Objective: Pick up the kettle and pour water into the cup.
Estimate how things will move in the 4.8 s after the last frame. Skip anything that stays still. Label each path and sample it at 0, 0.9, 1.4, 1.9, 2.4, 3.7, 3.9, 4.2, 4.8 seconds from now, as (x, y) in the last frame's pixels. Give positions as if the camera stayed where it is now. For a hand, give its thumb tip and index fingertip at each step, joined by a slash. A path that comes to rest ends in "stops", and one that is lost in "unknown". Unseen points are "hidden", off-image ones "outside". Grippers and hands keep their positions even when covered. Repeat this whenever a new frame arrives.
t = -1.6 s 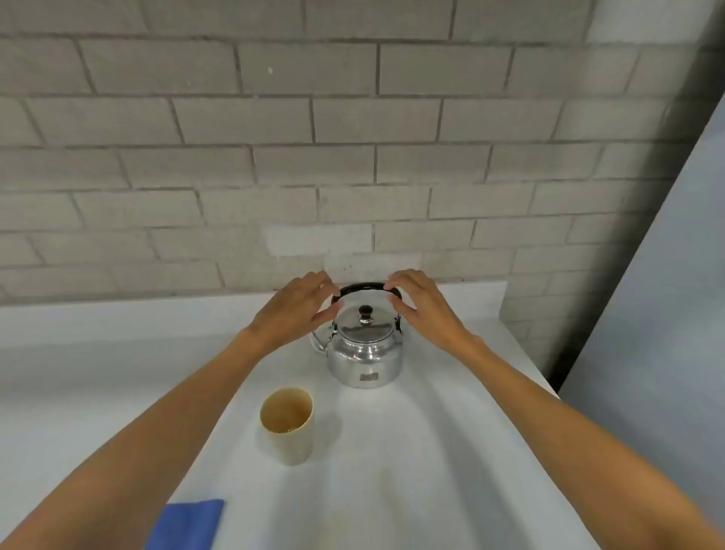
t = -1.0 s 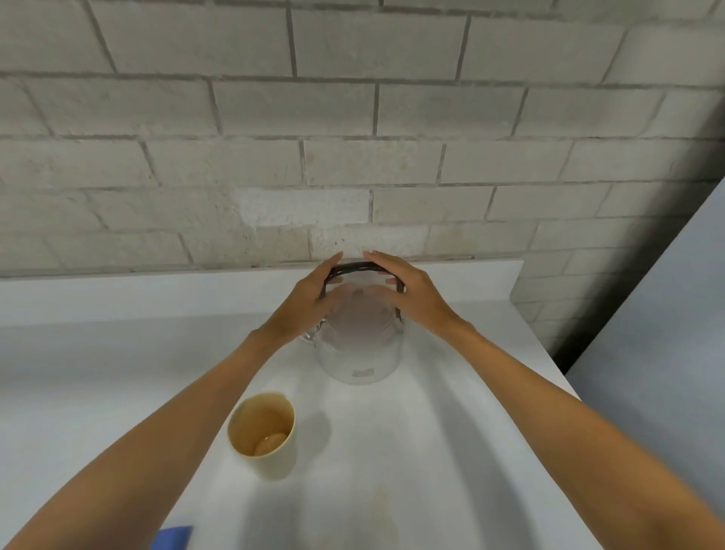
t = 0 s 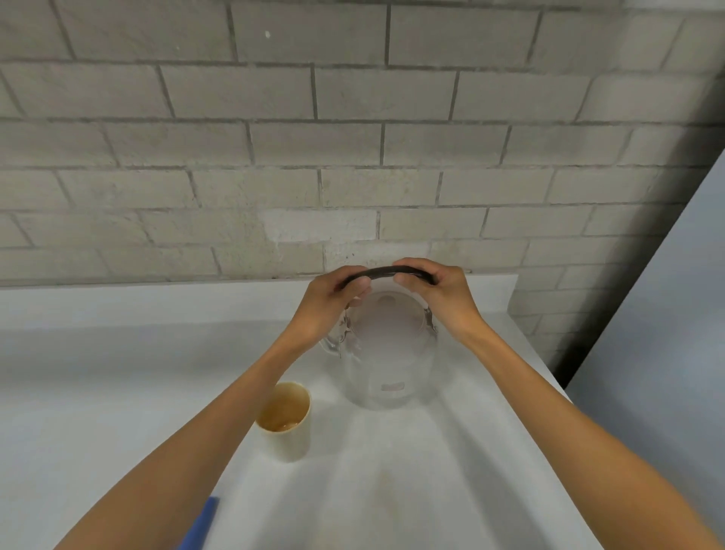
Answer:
silver kettle with black handle: (387, 346) (403, 402) (407, 412) (417, 400) (418, 398) (425, 387) (425, 386) (427, 384) (418, 391)
left hand: (365, 277)/(372, 275) (304, 415)/(282, 342) (303, 452)/(284, 384) stops
right hand: (395, 277)/(395, 263) (387, 311)/(382, 294) (371, 323)/(365, 306) (377, 319)/(369, 300) (373, 314)/(365, 296) (366, 308)/(357, 292) stops

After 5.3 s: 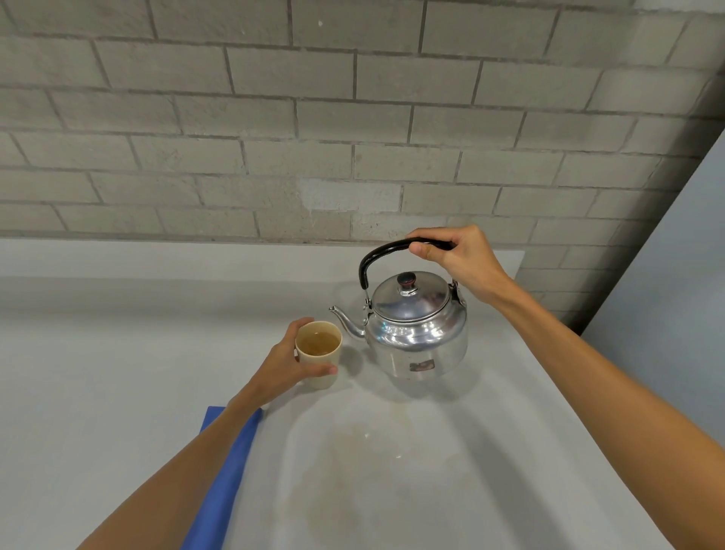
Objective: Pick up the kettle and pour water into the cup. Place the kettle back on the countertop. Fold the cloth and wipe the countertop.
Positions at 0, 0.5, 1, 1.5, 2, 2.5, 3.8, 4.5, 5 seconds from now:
silver kettle with black handle: (415, 324) (420, 305) (405, 306) (389, 303) (384, 297) stops
folded blue cloth: (225, 481) (225, 481) (225, 481) (225, 481) (225, 481) (225, 481) (225, 481) (227, 464) (243, 452)
left hand: (337, 371)/(319, 320) (342, 251)/(339, 234) (400, 234)/(403, 234) (384, 245)/(384, 256) (378, 239)/(378, 250) (381, 239)/(380, 228) (286, 455)/(288, 446) (197, 513)/(145, 478) (222, 501)/(208, 523)
right hand: (412, 247)/(406, 235) (438, 225)/(435, 209) (423, 240)/(420, 228) (405, 250)/(402, 241) (398, 244)/(395, 238) (407, 228)/(404, 217) (327, 421)/(319, 416) (223, 429)/(251, 394) (265, 402)/(259, 404)

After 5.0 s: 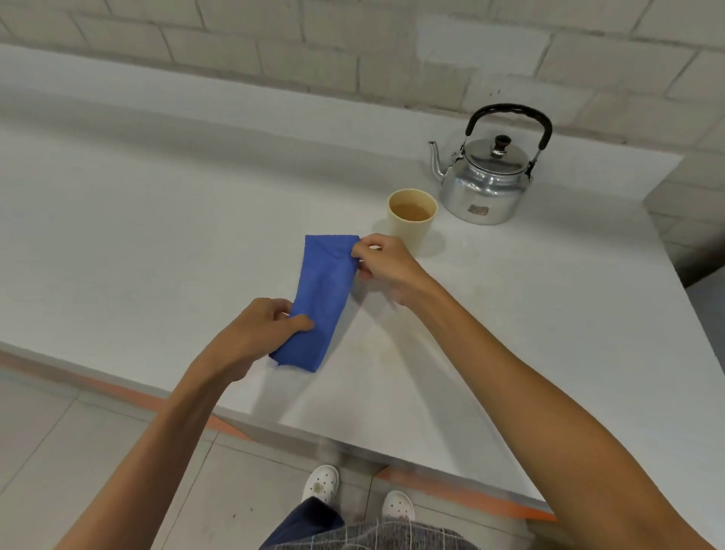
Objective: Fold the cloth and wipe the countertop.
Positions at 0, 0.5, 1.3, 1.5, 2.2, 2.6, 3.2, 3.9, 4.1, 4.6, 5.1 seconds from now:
folded blue cloth: (319, 301) (395, 339) (385, 367) (437, 392) (425, 372) (522, 398) (489, 288) (517, 373) (499, 336) (429, 347) (479, 355)
left hand: (312, 320)/(299, 334) (388, 363)/(374, 348) (350, 320)/(349, 297) (357, 325)/(351, 299) (356, 326)/(352, 293) (357, 326)/(352, 295) stops
right hand: (354, 252)/(348, 253) (433, 294)/(426, 285) (379, 332)/(386, 300) (431, 355)/(438, 323) (410, 340)/(423, 304) (507, 357)/(521, 325) (475, 262)/(482, 240) (501, 338)/(507, 304) (486, 306)/(496, 277) (417, 319)/(430, 286) (466, 321)/(480, 291)

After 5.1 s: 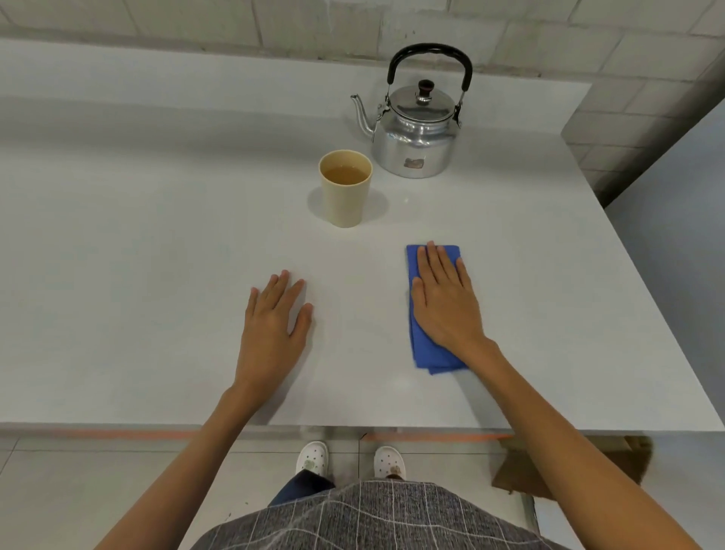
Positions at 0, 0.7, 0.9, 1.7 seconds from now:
folded blue cloth: (437, 307) (282, 298) (280, 298) (263, 296)
left hand: (306, 305)/(300, 279) (266, 333)/(242, 315) (254, 334)/(244, 331) (246, 302)/(228, 300)
right hand: (420, 278)/(428, 246) (302, 248)/(295, 228) (304, 242)/(304, 239) (337, 245)/(333, 250)

